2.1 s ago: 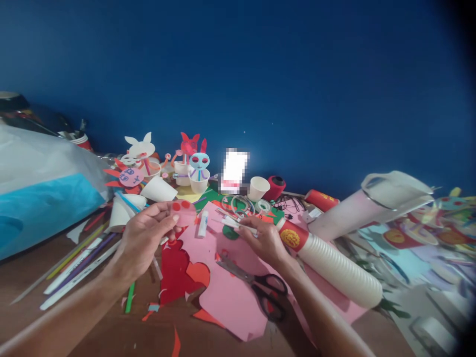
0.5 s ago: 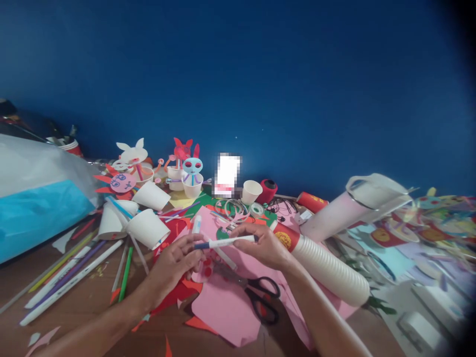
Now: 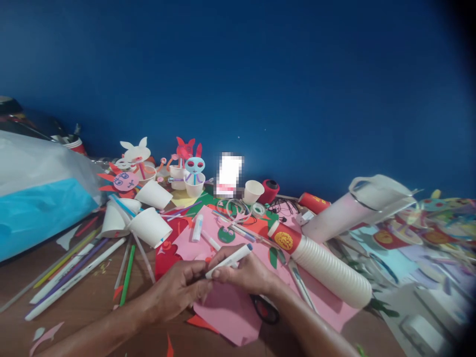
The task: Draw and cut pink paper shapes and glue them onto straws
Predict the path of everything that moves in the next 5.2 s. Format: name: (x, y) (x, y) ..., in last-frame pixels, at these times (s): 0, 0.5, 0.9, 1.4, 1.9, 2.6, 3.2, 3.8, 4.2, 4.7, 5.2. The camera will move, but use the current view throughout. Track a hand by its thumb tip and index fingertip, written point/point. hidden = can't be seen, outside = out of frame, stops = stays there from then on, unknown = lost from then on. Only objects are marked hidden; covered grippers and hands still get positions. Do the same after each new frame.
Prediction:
white marker with blue end: (229, 261) (285, 218) (269, 215) (239, 248) (261, 259) (252, 288) (240, 259) (239, 258) (236, 265) (230, 277) (234, 279)
pink paper face cutout with red eyes: (206, 265) (206, 265) (206, 265) (206, 262) (206, 257) (206, 254) (205, 254) (203, 259) stops
white marker: (213, 243) (213, 243) (213, 243) (213, 243) (238, 254) (254, 256) stops
blue marker cap: (201, 277) (208, 299) (215, 318) hidden hidden hidden hidden hidden hidden hidden hidden
black-handled scissors: (262, 304) (262, 304) (262, 304) (262, 304) (262, 304) (243, 286) (270, 282) stops
left hand: (216, 279)/(207, 293) (215, 294)/(216, 324) (219, 320)/(218, 322) (211, 295)/(210, 293) (210, 287)/(210, 290) (210, 284)/(210, 287) (210, 285)/(212, 288) (204, 278)/(201, 289) (203, 280)/(203, 287) (208, 285)/(207, 288) (208, 288)/(205, 292)
right hand: (212, 277)/(208, 272) (264, 218)/(262, 240) (262, 208)/(256, 202) (227, 254)/(228, 239) (258, 255)/(251, 251) (241, 286)/(236, 279) (234, 258)/(226, 252) (231, 256)/(228, 251) (227, 264)/(220, 258) (221, 272)/(216, 272) (222, 276)/(219, 273)

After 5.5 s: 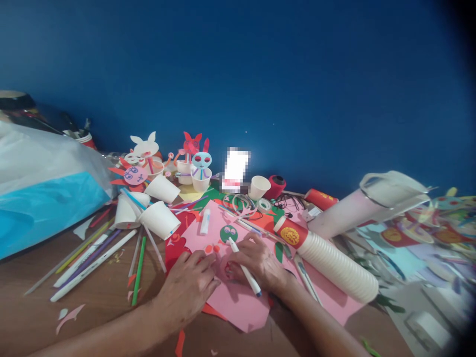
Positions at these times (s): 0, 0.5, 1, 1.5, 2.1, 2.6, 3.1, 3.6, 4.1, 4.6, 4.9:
white marker with blue end: (245, 268) (268, 225) (235, 231) (230, 238) (228, 242) (228, 243) (230, 244) (229, 243) (232, 244) (231, 243) (235, 242)
right hand: (234, 262)/(230, 262) (264, 218)/(246, 217) (223, 232)/(224, 234) (220, 240)/(221, 243) (217, 242)/(220, 245) (217, 243)/(218, 246) (220, 242)/(219, 245) stops

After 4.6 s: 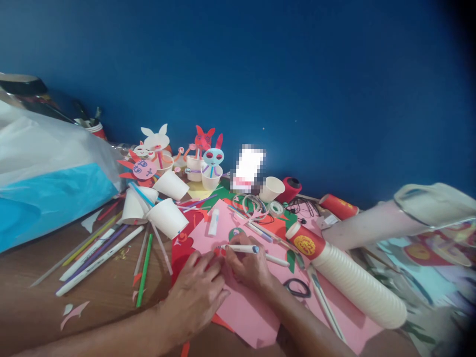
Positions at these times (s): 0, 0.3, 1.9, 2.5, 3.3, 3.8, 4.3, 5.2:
white marker with blue end: (241, 248) (246, 248) (243, 248) (248, 246) (249, 241) (248, 245) stops
right hand: (229, 247)/(230, 249) (232, 245)/(233, 248) (233, 247)/(232, 251) (235, 242)/(235, 241) (239, 239)/(239, 239) (236, 245)/(238, 249) stops

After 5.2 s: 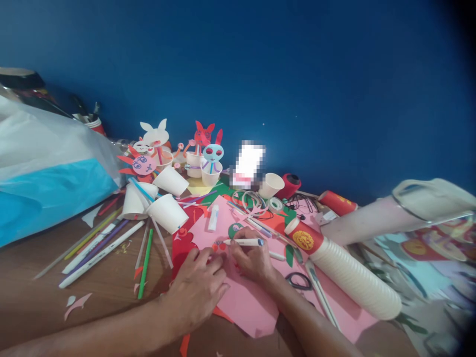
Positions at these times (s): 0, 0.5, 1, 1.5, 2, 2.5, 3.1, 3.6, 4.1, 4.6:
white marker with blue end: (245, 242) (247, 242) (249, 240) (248, 240) (249, 240) (248, 243) (258, 232) (240, 245) (236, 246) (240, 251)
right hand: (234, 241)/(235, 244) (237, 241)/(237, 244) (238, 240)/(238, 244) (239, 241)/(239, 245) (239, 241)/(239, 245) (239, 243)/(238, 247) (248, 230)/(247, 229) (236, 246)/(231, 240) (234, 253)/(226, 241) (234, 246)/(224, 244)

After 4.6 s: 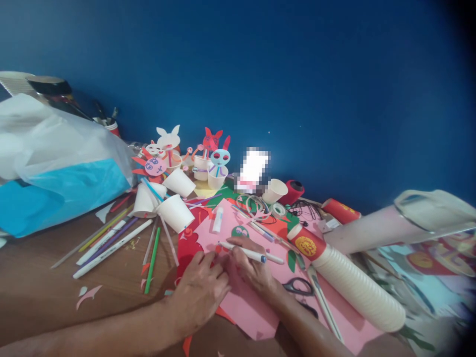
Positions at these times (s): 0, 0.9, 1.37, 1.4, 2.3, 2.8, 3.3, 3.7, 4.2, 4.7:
white marker with blue end: (244, 252) (241, 253) (241, 252) (242, 252) (239, 252) (257, 240) (243, 249) (245, 247) (264, 238) (260, 242)
pink paper face cutout with red eyes: (222, 252) (220, 253) (220, 252) (220, 252) (219, 253) (223, 253) (224, 250) (225, 249) (234, 239) (231, 244)
left hand: (225, 287)/(222, 287) (223, 288)/(226, 281) (222, 289)/(225, 282) (222, 289)/(225, 282) (223, 287)/(227, 278) (228, 283)/(228, 276) (227, 283)/(224, 285) (229, 286)/(226, 289) (219, 237)/(217, 247) (227, 244)/(215, 253)
right hand: (238, 247)/(229, 245) (234, 250)/(227, 249) (233, 249)/(227, 247) (233, 249)/(227, 247) (232, 250)/(225, 249) (247, 234)/(240, 227) (239, 252)/(233, 242) (240, 253)/(235, 238) (249, 241)/(253, 225) (244, 243)/(247, 229)

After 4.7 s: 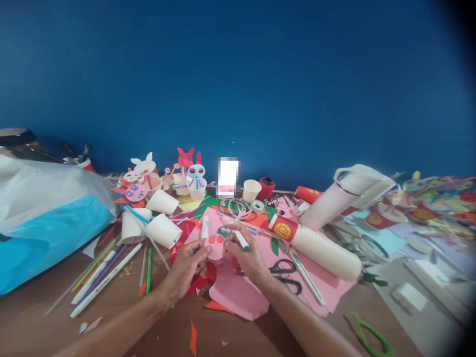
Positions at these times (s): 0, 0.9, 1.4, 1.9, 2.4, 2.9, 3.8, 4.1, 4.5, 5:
white marker with blue end: (240, 238) (238, 241) (237, 243) (235, 244) (235, 245) (234, 247) (237, 243) stops
pink paper face cutout with red eyes: (216, 246) (214, 247) (213, 250) (216, 253) (216, 256) (216, 257) (214, 253) (215, 252) stops
blue marker cap: (197, 250) (198, 250) (198, 253) (199, 256) (200, 256) (200, 257) (198, 267) (198, 266) (196, 255) (193, 253)
left hand: (212, 246)/(203, 258) (210, 246)/(209, 252) (214, 252)/(209, 258) (214, 253)/(207, 262) (215, 254)/(209, 262) (216, 252)/(210, 263) (209, 247)/(206, 258) (206, 249)/(207, 254) (212, 251)/(211, 251) (211, 248)/(204, 255)
right hand: (226, 242)/(228, 229) (225, 246)/(225, 234) (223, 248)/(224, 235) (222, 248)/(223, 235) (221, 249)/(223, 236) (220, 252)/(222, 236) (223, 248)/(225, 236) stops

